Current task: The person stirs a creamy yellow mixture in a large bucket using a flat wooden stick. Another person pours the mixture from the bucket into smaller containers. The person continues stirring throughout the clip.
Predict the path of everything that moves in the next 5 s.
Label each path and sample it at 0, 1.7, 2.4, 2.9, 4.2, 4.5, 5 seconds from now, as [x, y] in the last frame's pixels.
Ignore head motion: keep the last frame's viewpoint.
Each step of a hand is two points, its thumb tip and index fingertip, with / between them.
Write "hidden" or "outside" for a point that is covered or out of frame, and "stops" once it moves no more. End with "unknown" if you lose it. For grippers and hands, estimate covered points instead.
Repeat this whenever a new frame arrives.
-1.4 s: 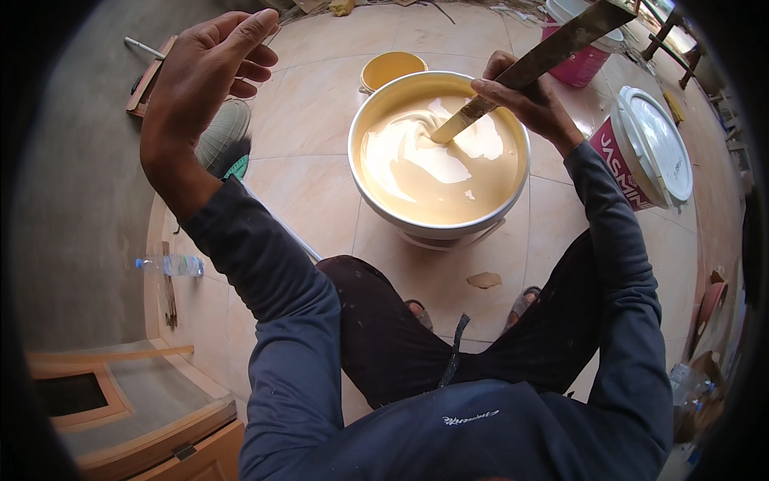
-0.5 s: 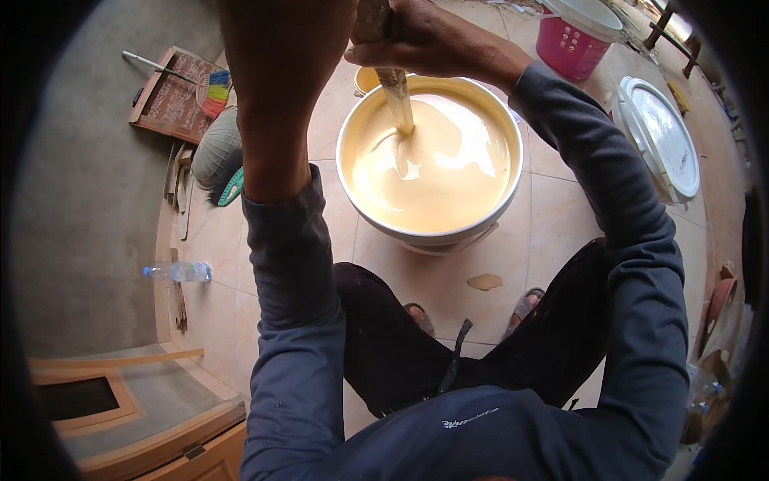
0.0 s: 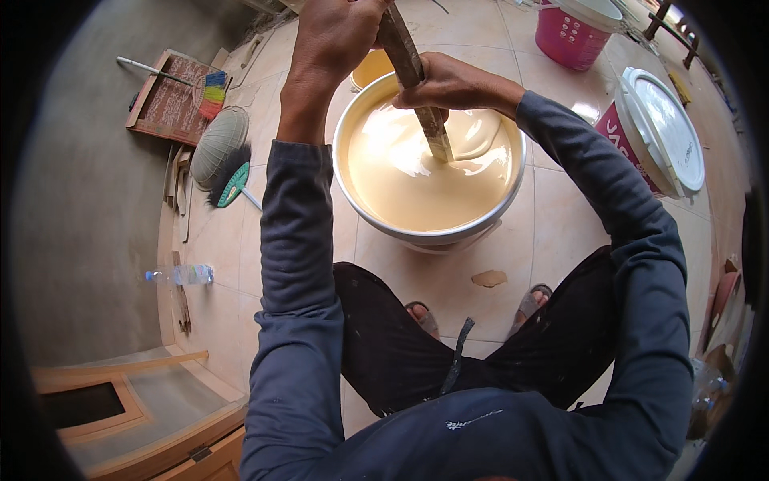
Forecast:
flat wooden stirring stick: [412, 78] [375, 39] [380, 69] [411, 48] [399, 89] [416, 85] [372, 66]
right hand: [397, 101]/[409, 100] [328, 10]/outside [336, 61]/[321, 25] [376, 52]/[384, 27] [386, 114]/[382, 91] [409, 110]/[403, 90] [363, 85]/[373, 76]

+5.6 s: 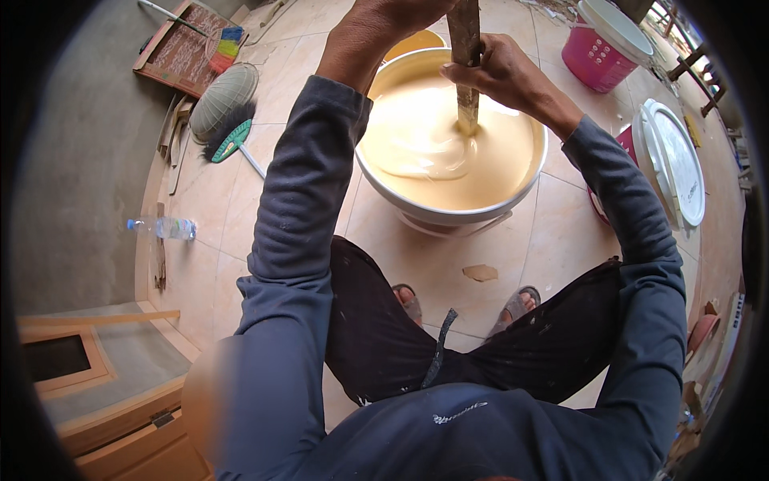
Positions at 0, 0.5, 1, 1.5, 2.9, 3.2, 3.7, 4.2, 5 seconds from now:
flat wooden stirring stick: [465, 52] [411, 61] [422, 42] [449, 65] [450, 68] [415, 59] [447, 67] [447, 36] [438, 40]
right hand: [448, 72]/[461, 72] [393, 82]/[403, 84] [399, 63]/[407, 61] [428, 88]/[433, 84] [432, 88]/[443, 88] [389, 82]/[399, 81] [431, 86]/[445, 88] [420, 35]/[452, 48] [412, 45]/[438, 56]

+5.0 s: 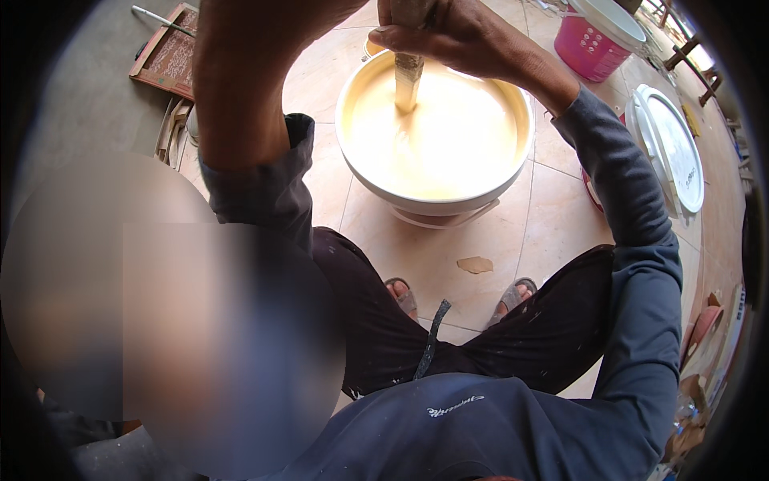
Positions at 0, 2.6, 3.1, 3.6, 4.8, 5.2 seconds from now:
flat wooden stirring stick: [411, 30] [525, 42] [535, 46] [535, 31] [553, 43] [536, 35]
right hand: [384, 36]/[412, 46] [491, 48]/[496, 56] [535, 20]/[528, 26] [511, 25]/[512, 31] [563, 9]/[555, 9] [541, 8]/[534, 7]

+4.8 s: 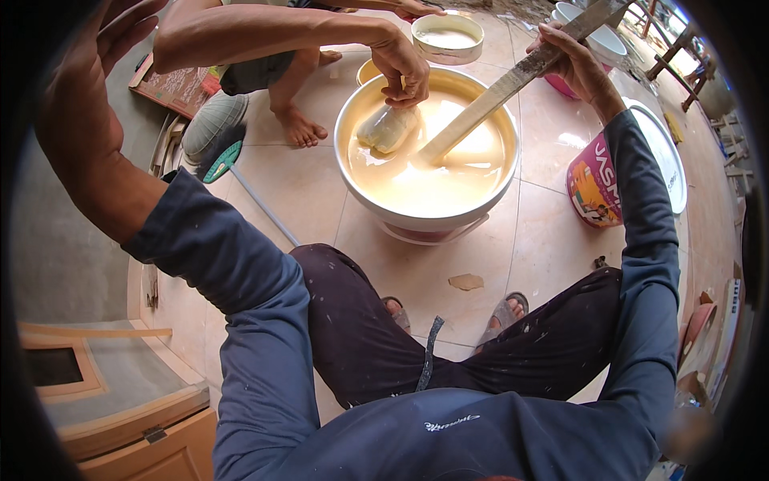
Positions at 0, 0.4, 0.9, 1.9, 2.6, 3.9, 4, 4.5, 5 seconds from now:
flat wooden stirring stick: [536, 64] [520, 57] [514, 61] [511, 64] [508, 64] [464, 65] [452, 69] [453, 69] [463, 71]
right hand: [545, 31]/[538, 31] [525, 31]/[518, 31] [484, 74]/[489, 80] [479, 85]/[483, 90] [475, 91]/[480, 98] [446, 123]/[454, 124] [433, 129]/[446, 130] [442, 97]/[454, 96] [438, 114]/[444, 117]

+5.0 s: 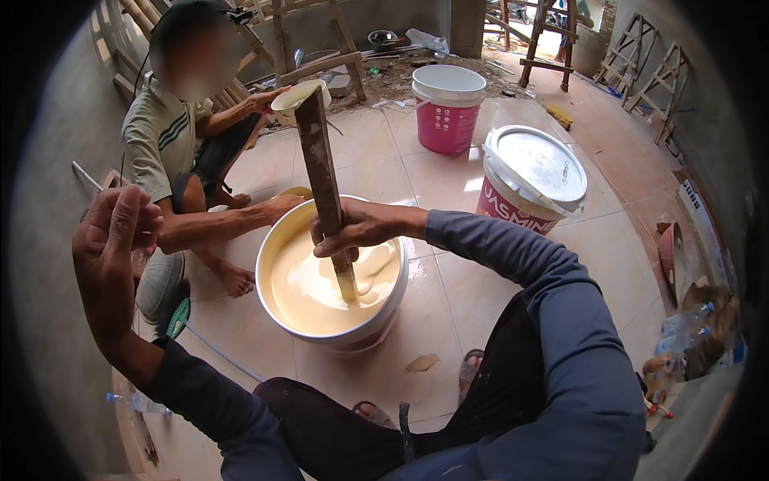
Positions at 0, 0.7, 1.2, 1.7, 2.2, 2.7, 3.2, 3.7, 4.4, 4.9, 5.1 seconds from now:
flat wooden stirring stick: [328, 207] [356, 177] [367, 175] [358, 182] [365, 173] [366, 177] [371, 177] [360, 182] [357, 170] [371, 188] [349, 184]
left hand: [127, 191]/[142, 201] [122, 191]/[134, 194] [115, 194]/[127, 191] [113, 196]/[125, 194] [103, 202]/[117, 198] [111, 198]/[124, 196] [112, 193]/[124, 202] [121, 188]/[136, 207] [124, 187]/[138, 189] [110, 198]/[124, 186] [113, 196]/[125, 185]
right hand: [320, 252]/[328, 249] [341, 207]/[354, 205] [362, 145]/[364, 146] [341, 210]/[354, 206] [356, 147]/[359, 148] [347, 203]/[360, 200] [368, 143]/[370, 144] [342, 208]/[355, 203] [335, 177]/[344, 176] [356, 182]/[363, 181] [344, 144]/[348, 146]

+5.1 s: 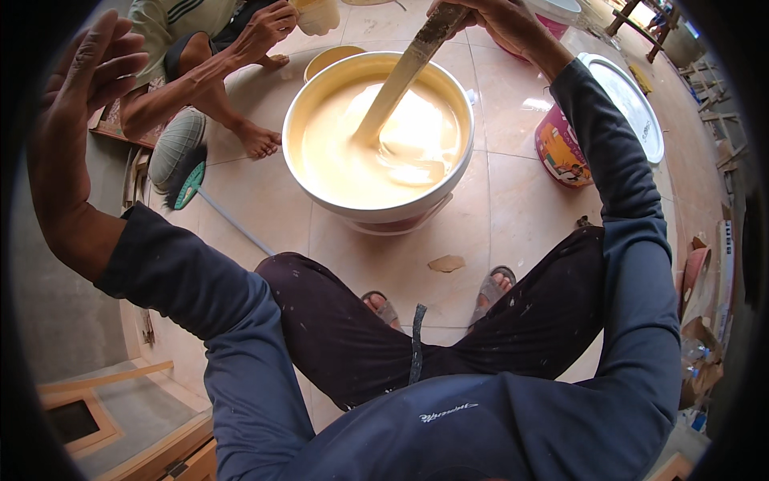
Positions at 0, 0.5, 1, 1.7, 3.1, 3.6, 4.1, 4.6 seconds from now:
flat wooden stirring stick: [433, 34] [450, 38] [446, 31] [448, 42] [461, 29] [447, 33] [452, 39] [445, 34]
left hand: [103, 32]/[125, 22] [113, 21]/[136, 23] [102, 34]/[124, 30] [95, 35]/[117, 31] [116, 22]/[133, 32] [102, 30]/[125, 36] [97, 33]/[122, 30] [107, 33]/[129, 31]
right hand: outside [424, 52]/[439, 55] outside [422, 61]/[439, 62] [431, 43]/[438, 50] [417, 63]/[430, 66] [440, 24]/[442, 32] [415, 60]/[429, 62]

